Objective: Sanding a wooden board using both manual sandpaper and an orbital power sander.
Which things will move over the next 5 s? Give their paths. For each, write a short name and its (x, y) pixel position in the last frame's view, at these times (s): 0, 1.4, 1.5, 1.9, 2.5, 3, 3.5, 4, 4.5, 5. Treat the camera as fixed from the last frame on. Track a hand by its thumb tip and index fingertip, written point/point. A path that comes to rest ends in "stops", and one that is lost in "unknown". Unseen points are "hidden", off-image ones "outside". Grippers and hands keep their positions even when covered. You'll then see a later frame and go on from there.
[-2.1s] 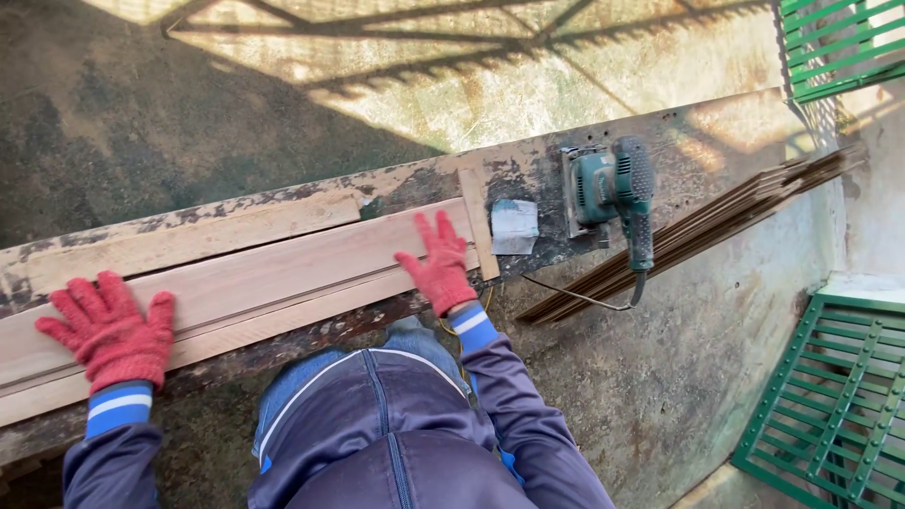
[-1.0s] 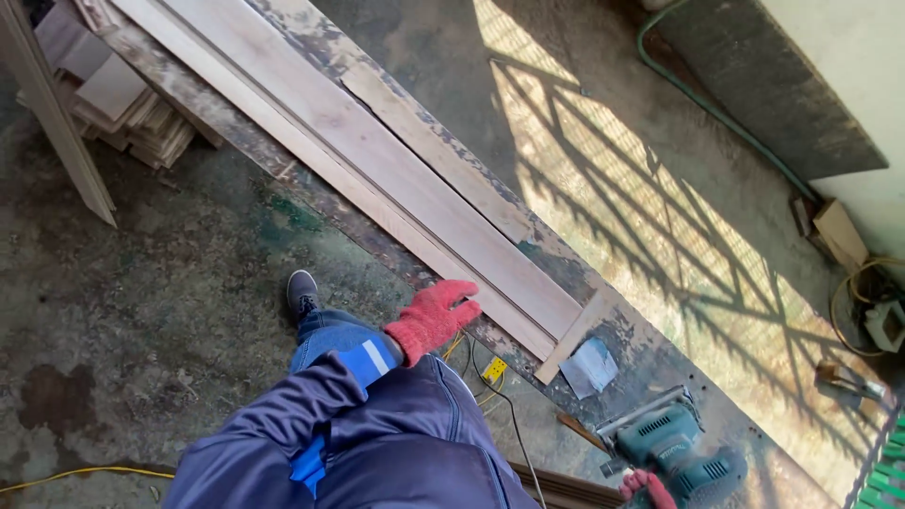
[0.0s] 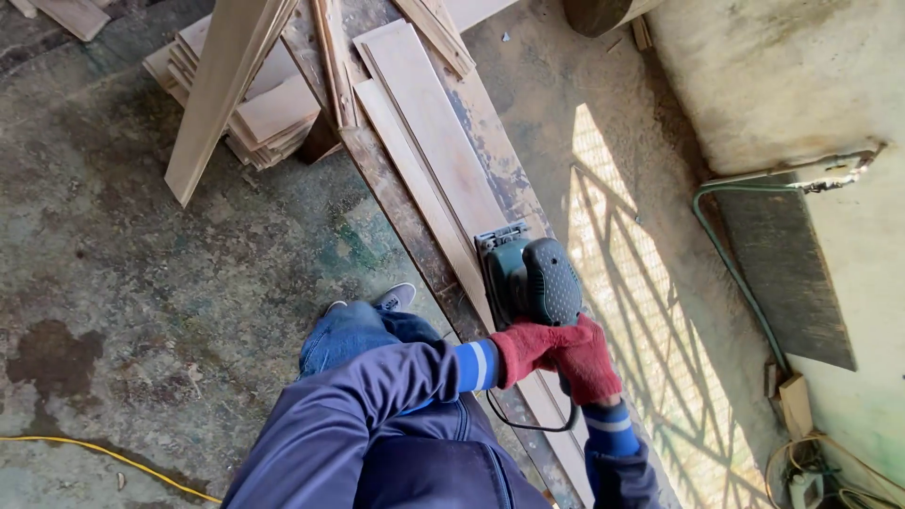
teal orbital power sander: (530, 280) (432, 152) (424, 138) (400, 79) (422, 95) (479, 174) (490, 206) (447, 160) (429, 145) (425, 151)
left hand: (590, 330)/(579, 341) (491, 197)/(479, 206) (482, 179)/(473, 191) (459, 118)/(455, 136) (476, 140)/(473, 161) (524, 226)/(515, 239) (539, 256)/(527, 263) (495, 202)/(486, 212) (480, 195)/(475, 205) (480, 196)/(478, 210)
right hand: (540, 353)/(552, 331) (451, 199)/(465, 205) (448, 179)/(460, 184) (426, 128)/(435, 135) (438, 147)/(449, 152) (481, 216)/(500, 224) (507, 264)/(514, 257) (465, 221)/(476, 221) (447, 195)/(456, 199) (441, 204)/(457, 205)

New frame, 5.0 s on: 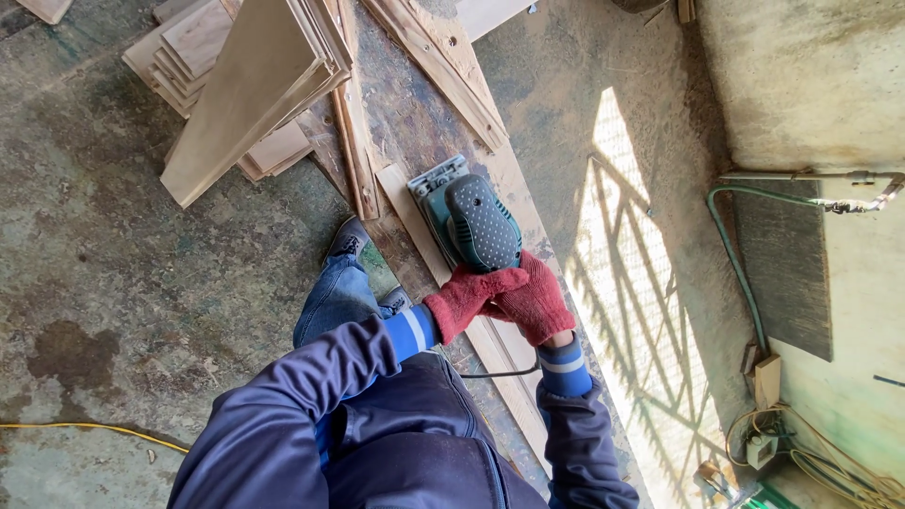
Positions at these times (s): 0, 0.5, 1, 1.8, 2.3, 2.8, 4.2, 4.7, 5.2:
teal orbital power sander: (468, 218) (493, 210) (516, 211) (518, 268) (507, 264) (508, 207) (529, 303) (511, 284) (457, 214)
left hand: (523, 272)/(511, 267) (537, 274)/(532, 270) (557, 271)/(548, 272) (558, 331)/(546, 325) (552, 323)/(540, 319) (549, 267)/(542, 267) (423, 193)/(407, 183) (398, 217)/(396, 225) (359, 228)/(363, 234)
right hand: (484, 283)/(496, 272) (499, 268)/(511, 264) (524, 267)/(525, 268) (520, 318)/(531, 326) (520, 324)/(524, 314) (516, 258)/(522, 258) (515, 348)/(532, 357) (504, 328)/(520, 337) (455, 265)/(478, 261)

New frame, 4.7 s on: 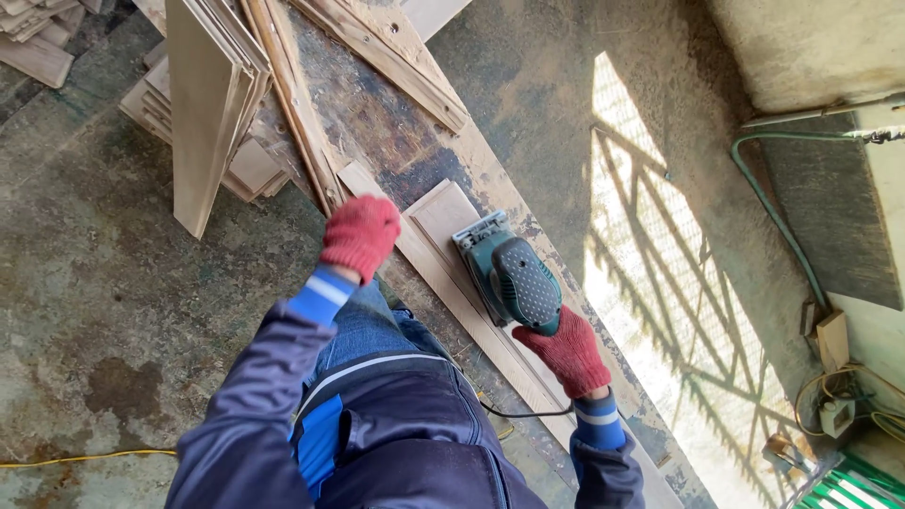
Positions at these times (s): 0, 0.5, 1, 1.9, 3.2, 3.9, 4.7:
teal orbital power sander: (511, 276) (442, 214) (486, 241) (557, 333) (561, 374) (530, 318) (550, 352)
left hand: (394, 225)/(393, 232) (357, 241)/(363, 246) (406, 204)/(390, 201) stops
right hand: (508, 321)/(527, 328) (445, 265)/(471, 257) (477, 293)/(496, 307) (549, 383)/(567, 389) (556, 426)/(572, 425) (525, 371)/(543, 366) (547, 406)/(564, 402)

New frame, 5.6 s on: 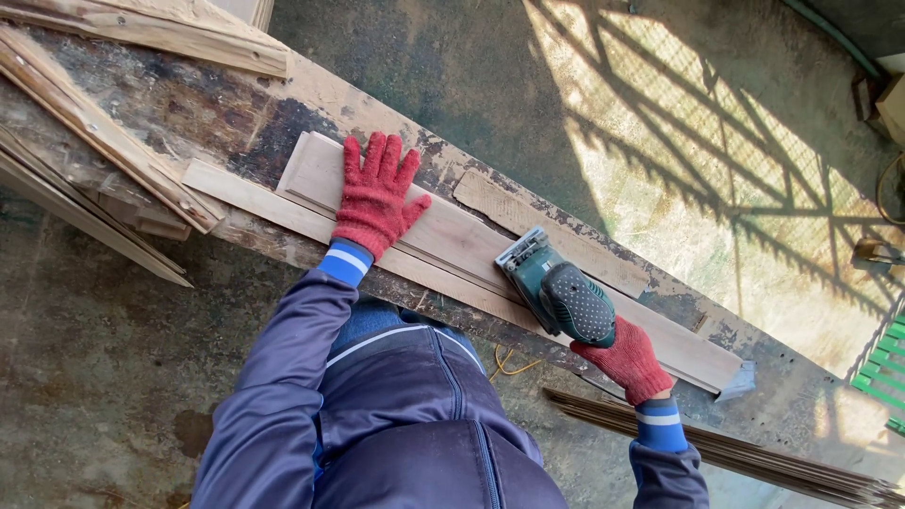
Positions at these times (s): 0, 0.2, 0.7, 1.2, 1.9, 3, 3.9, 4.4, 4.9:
teal orbital power sander: (559, 291) (525, 278) (403, 214) (306, 189) (498, 256) (392, 203) (401, 232) (557, 284) (524, 252)
wide pale wooden board: (488, 257) (461, 247) (359, 212) (351, 227) (369, 213) (354, 208) (345, 210) (397, 221) (411, 217)
left hand: (428, 200)/(412, 154) (402, 190)/(384, 143) (275, 138)/(246, 78) (220, 109)/(181, 62) (223, 105)/(183, 58) (218, 99)/(185, 60) (224, 98)/(189, 58) (250, 109)/(196, 54) (396, 166)/(364, 124)
right hand: (567, 343)/(591, 333) (530, 332)/(556, 321) (424, 278)/(439, 251) (353, 244)/(368, 225) (518, 315)/(537, 294) (422, 262)/(439, 240) (429, 290)/(450, 270) (564, 341)/(585, 336) (544, 312)/(561, 297)

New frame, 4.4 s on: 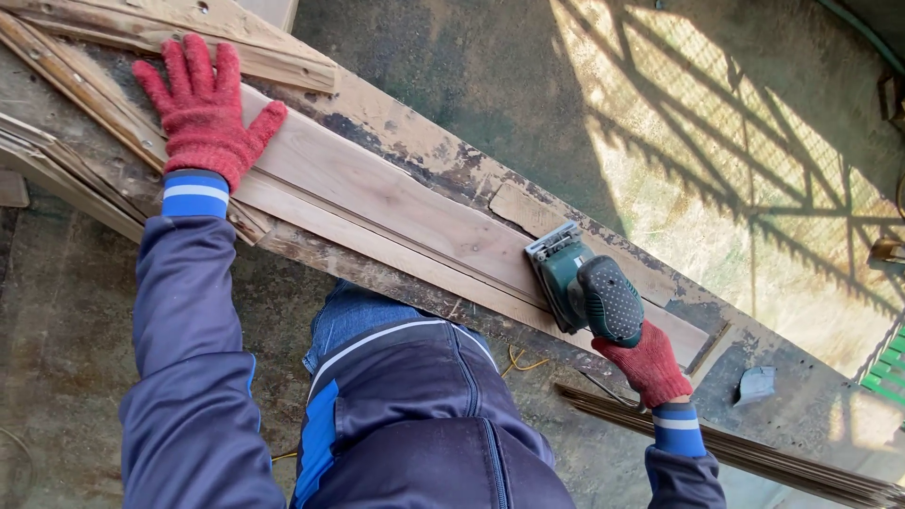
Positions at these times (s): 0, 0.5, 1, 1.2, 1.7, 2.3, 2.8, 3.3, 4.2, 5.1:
teal orbital power sander: (587, 287) (556, 256) (511, 263) (551, 279) (649, 308) (546, 258) (518, 280) (595, 326) (603, 272) (561, 273)
wide pale wooden board: (431, 223) (445, 219) (445, 226) (448, 230) (454, 232) (447, 229) (450, 227) (445, 220) (449, 220) (412, 228)
left hand: (281, 105)/(221, 43) (432, 168)/(400, 122) (426, 166)/(409, 126) (425, 166)/(408, 126) (426, 165)/(408, 126) (429, 165)/(411, 127) (432, 165)/(414, 126) (430, 160)/(411, 121) (424, 155)/(404, 116) (372, 172)/(336, 133)
right hand: (595, 345)/(613, 339) (576, 316)/(592, 301) (548, 315)/(559, 296) (582, 334)/(588, 312) (655, 359)/(667, 359) (572, 314)/(585, 295) (553, 331)/(562, 312) (618, 380)/(628, 353) (621, 330)/(633, 317) (582, 322)/(590, 311)

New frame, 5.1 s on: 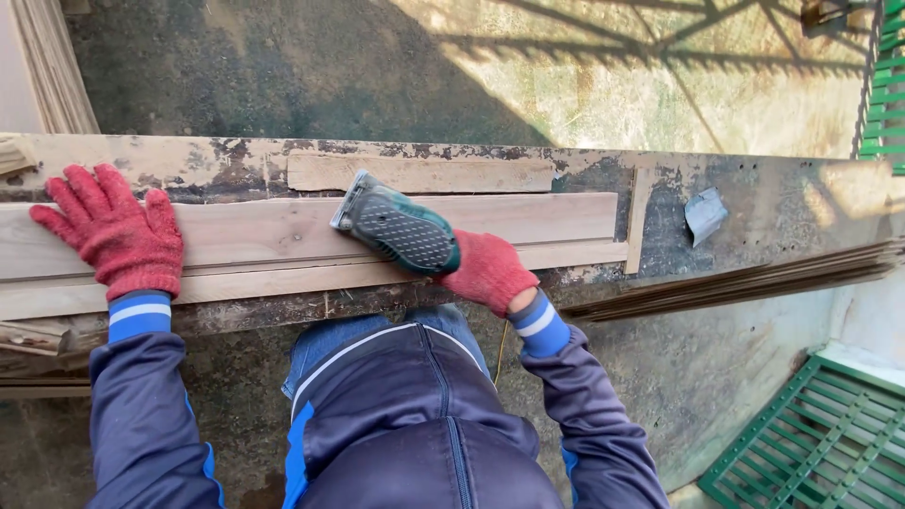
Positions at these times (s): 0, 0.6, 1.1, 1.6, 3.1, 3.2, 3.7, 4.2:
teal orbital power sander: (394, 226) (565, 256) (538, 252) (444, 244) (493, 224) (469, 218) (442, 237) (555, 259)
wide pale wooden board: (247, 233) (295, 221) (290, 207) (264, 205) (268, 192) (268, 193) (262, 194) (287, 196)
left hand: (159, 190)/(100, 163) (237, 153)/(193, 108) (316, 151)/(262, 119) (313, 166)/(272, 137) (318, 167)/(293, 140) (314, 167)/(294, 139) (315, 168)/(292, 138) (336, 181)/(291, 143)
right hand: (430, 270)/(448, 256) (596, 306)/(607, 287) (579, 297)/(588, 274) (484, 284)/(497, 267) (523, 270)/(539, 256) (498, 263)/(513, 247) (486, 272)/(500, 262) (587, 301)/(600, 288)

